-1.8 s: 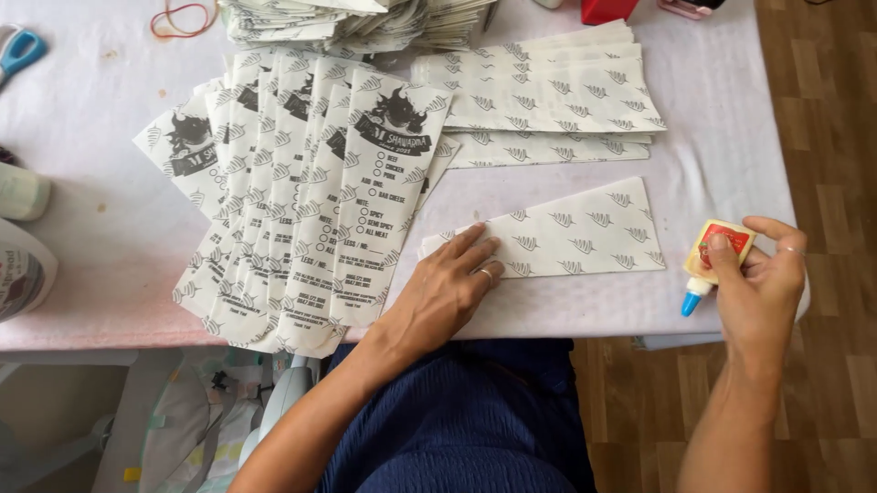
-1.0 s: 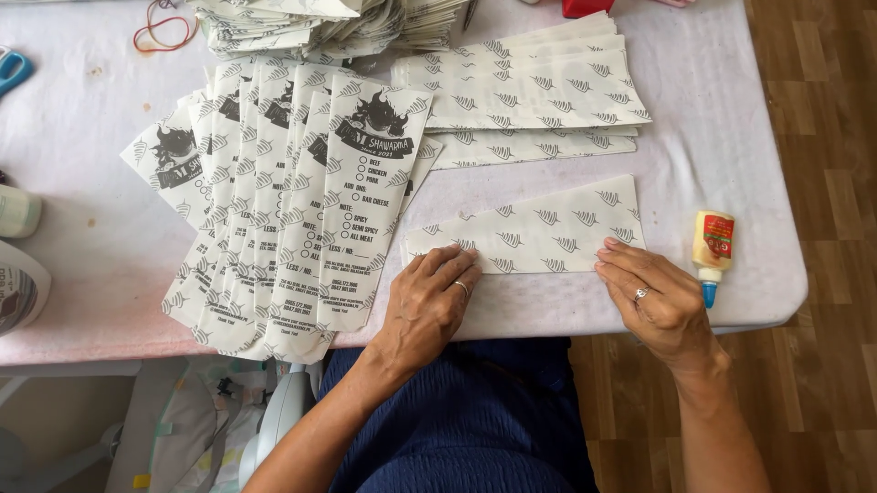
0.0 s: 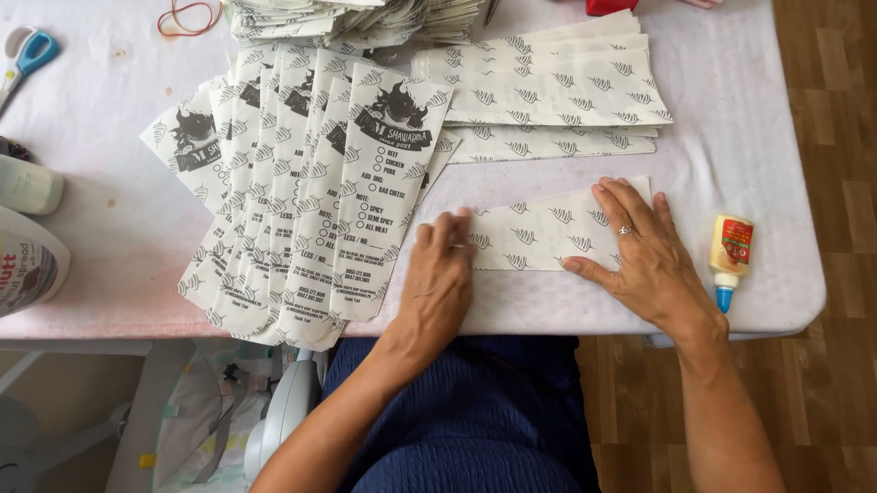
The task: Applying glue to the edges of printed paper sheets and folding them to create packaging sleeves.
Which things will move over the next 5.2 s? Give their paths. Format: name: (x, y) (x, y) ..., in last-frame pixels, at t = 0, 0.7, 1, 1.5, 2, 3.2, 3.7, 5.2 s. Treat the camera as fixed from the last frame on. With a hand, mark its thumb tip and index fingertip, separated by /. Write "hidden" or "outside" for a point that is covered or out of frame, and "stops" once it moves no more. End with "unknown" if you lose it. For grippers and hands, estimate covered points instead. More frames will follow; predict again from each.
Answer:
glue bottle with blue nozzle: (730, 253) (730, 253) (730, 253) (730, 253) (730, 253) (724, 254) (725, 257) (670, 280)
printed paper sleeve: (545, 233) (570, 235) (563, 232) (539, 276) (338, 186) (341, 186) (333, 183) (468, 192)
printed paper sleeve: (554, 89) (554, 89) (554, 89) (554, 89) (545, 83) (567, 242) stops
left hand: (468, 248)/(466, 223) (499, 243)/(513, 196) (505, 239)/(510, 189) (535, 367)/(534, 262) (321, 219)/(297, 166) (410, 210)/(354, 152) (410, 213)/(334, 153) (501, 242)/(492, 239)
right hand: (566, 262)/(593, 188) (501, 303)/(536, 205) (595, 242)/(667, 177) (624, 271)/(658, 205) (573, 132)/(559, 94) (726, 255)/(758, 237) (728, 254)/(753, 234) (670, 281)/(696, 270)

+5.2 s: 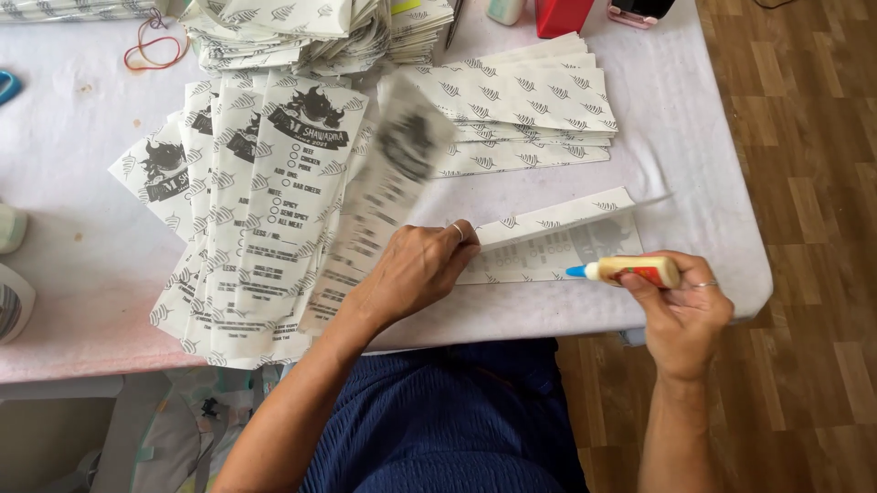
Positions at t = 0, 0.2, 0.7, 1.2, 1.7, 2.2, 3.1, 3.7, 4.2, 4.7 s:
glue bottle with blue nozzle: (630, 271) (653, 269) (712, 274) (532, 271) (654, 250) (708, 267) (697, 252) stops
printed paper sleeve: (537, 242) (534, 236) (538, 235) (536, 228) (540, 234) (537, 245) (538, 242) (528, 244) (530, 254) (432, 238)
left hand: (472, 247)/(464, 245) (463, 232)/(458, 237) (466, 229)/(457, 239) (461, 226)/(461, 233) (463, 237)/(459, 242) (476, 264)/(471, 260) (477, 287)/(483, 280) (439, 285)/(422, 265) (527, 341)/(509, 267) (371, 281)/(373, 267)
right hand: (631, 273)/(653, 260) (650, 268)/(670, 262) (713, 269)/(737, 274) (526, 274)/(546, 260) (655, 249)/(678, 246) (722, 253)/(741, 245) (594, 261)/(588, 260) (556, 264)/(590, 196) (584, 232)/(603, 175) (480, 220)/(472, 162)

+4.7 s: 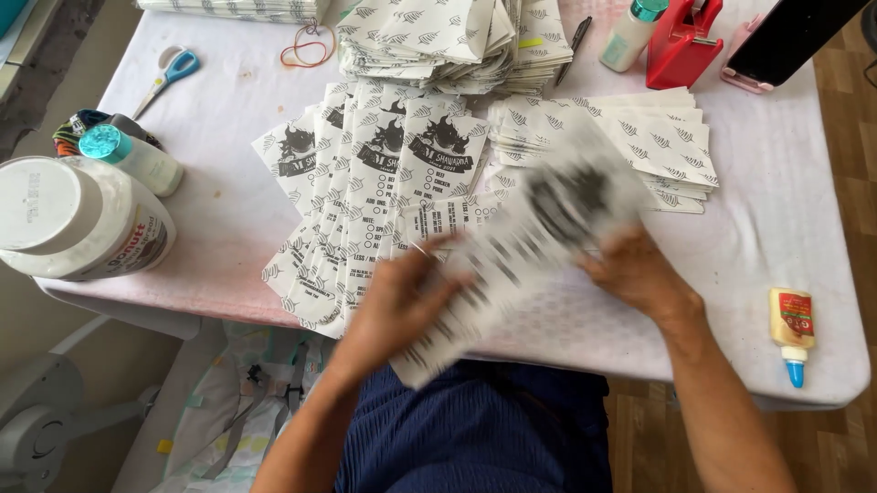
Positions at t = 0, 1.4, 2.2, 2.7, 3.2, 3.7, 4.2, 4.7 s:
printed paper sleeve: (514, 260) (419, 184) (354, 165) (321, 142) (343, 176) (393, 203) (380, 207) (359, 197)
printed paper sleeve: (610, 137) (604, 141) (596, 255) (598, 257) (597, 256) (604, 275) (596, 265) (588, 267)
fanned pile of shawarma sleeves: (363, 205) (363, 205) (363, 205) (363, 205) (363, 205) (363, 205) (362, 226) (363, 225)
left hand: (471, 287)/(471, 275) (375, 193)/(369, 179) (289, 174)/(288, 167) (256, 158)/(257, 150) (340, 225)/(350, 210) (394, 218)/(366, 178) (419, 222)/(324, 165) (367, 168)/(296, 149)
right hand: (575, 252)/(574, 197) (624, 189)/(628, 141) (639, 280)/(615, 269) (642, 278)/(617, 266) (642, 280)/(617, 268) (631, 298)/(614, 286) (600, 297)/(610, 267) (375, 235)/(426, 179)

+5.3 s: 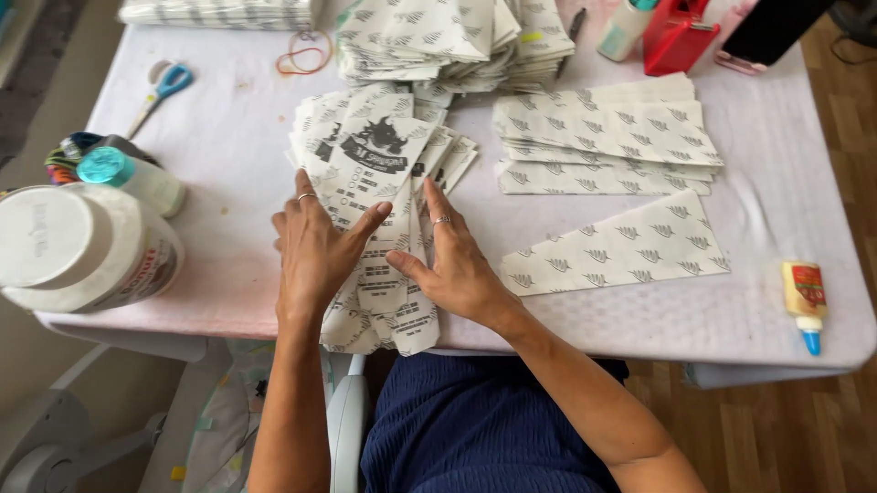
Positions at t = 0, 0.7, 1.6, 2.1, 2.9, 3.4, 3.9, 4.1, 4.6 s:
glue bottle with blue nozzle: (804, 297) (809, 296) (738, 266) (808, 266) (576, 281) (666, 318) (727, 317) (759, 291) (814, 267)
printed paper sleeve: (619, 251) (646, 247) (652, 243) (650, 243) (646, 237) (643, 241) (633, 246) (634, 245) (618, 304)
left hand: (401, 205)/(300, 178) (592, 288)/(583, 271) (587, 247)/(576, 251) (586, 242)/(566, 250) (576, 229)/(572, 234) (612, 299)/(615, 261) (618, 336)/(615, 269) (610, 351)/(592, 263) (536, 336)/(551, 299)
right hand: (390, 257)/(430, 179) (808, 277)/(851, 260) (732, 267)/(769, 258) (806, 259)/(844, 264) (575, 287)/(601, 278) (677, 305)/(652, 278) (752, 297)/(725, 272) (768, 275)/(749, 264) (692, 174)/(700, 146)

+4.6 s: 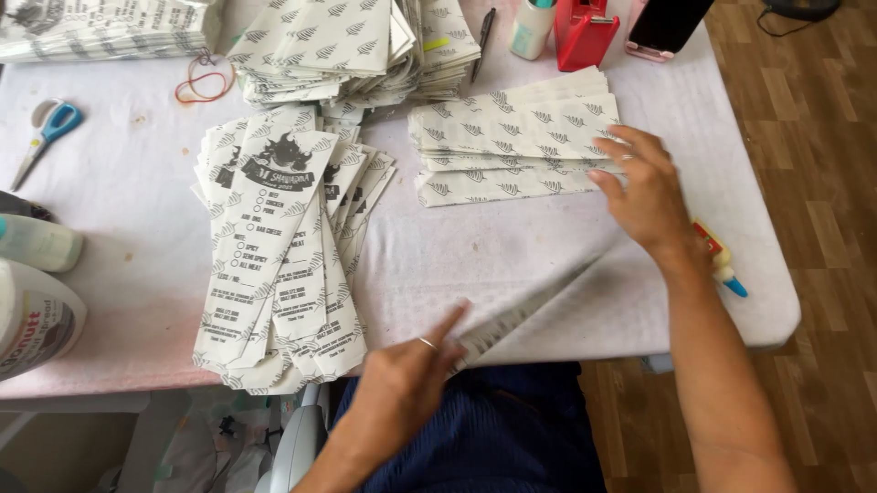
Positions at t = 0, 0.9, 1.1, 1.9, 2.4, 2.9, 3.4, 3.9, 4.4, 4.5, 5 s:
glue bottle with blue nozzle: (715, 255) (691, 248) (702, 256) (671, 289) (709, 287) (633, 292) (508, 295) (704, 287) stops
printed paper sleeve: (528, 312) (307, 246) stops
printed paper sleeve: (521, 127) (546, 272) (550, 267) (555, 266) (555, 262) (554, 265) (554, 253) (547, 270) (542, 268) stops
left hand: (449, 355)/(457, 316) (472, 313)/(488, 285) (477, 310)/(496, 290) (485, 284)/(480, 291) (485, 280)/(482, 288) (481, 276)/(481, 285) (480, 275)/(482, 278) (482, 313)/(492, 305) (481, 316)/(494, 302) (480, 315)/(495, 303) (486, 321)/(507, 300)
right hand: (598, 172)/(601, 144) (711, 253)/(724, 227) (702, 263)/(710, 242) (670, 291)/(692, 285) (705, 284)/(728, 283) (630, 292)/(649, 289) (504, 304)/(521, 296) (696, 268)/(708, 243) (614, 295)/(607, 294) (613, 294)/(608, 293) (603, 311)/(591, 290)

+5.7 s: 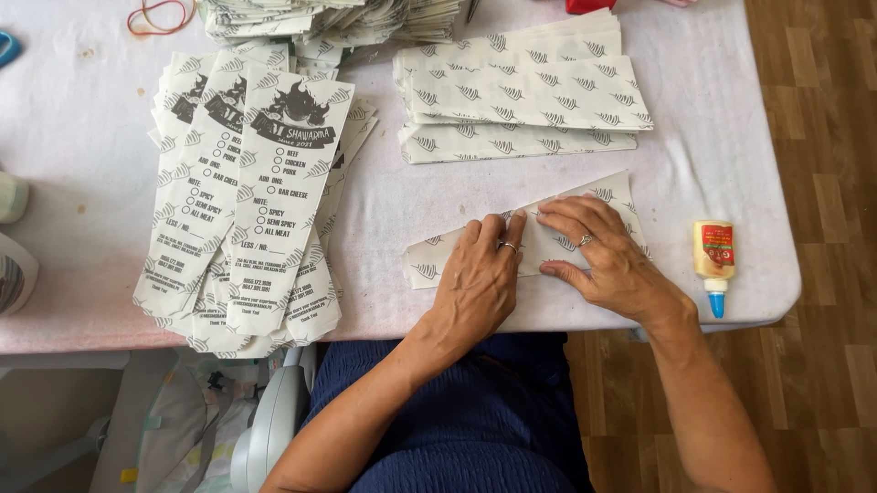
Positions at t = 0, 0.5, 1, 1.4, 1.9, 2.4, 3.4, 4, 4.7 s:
printed paper sleeve: (532, 238) (537, 239) (520, 237) (529, 239) (535, 238) (432, 278) (228, 187) (232, 191) (235, 213)
printed paper sleeve: (536, 95) (536, 95) (536, 95) (536, 95) (536, 95) (536, 95) (536, 95) (529, 122) (525, 230)
left hand: (516, 254)/(521, 216) (510, 252)/(519, 202) (428, 292)/(431, 272) (436, 280)/(448, 216) (526, 319)/(506, 229) (375, 309)/(395, 279) (294, 265)/(251, 212) (306, 217)/(254, 203) (466, 271)/(465, 251)
right hand: (539, 268)/(539, 226) (567, 243)/(613, 160) (539, 263)/(561, 187) (539, 266)/(562, 189) (660, 238)/(644, 175) (564, 184)/(554, 168) (345, 208)/(341, 155) (577, 144)/(539, 127) (702, 252)/(738, 229)

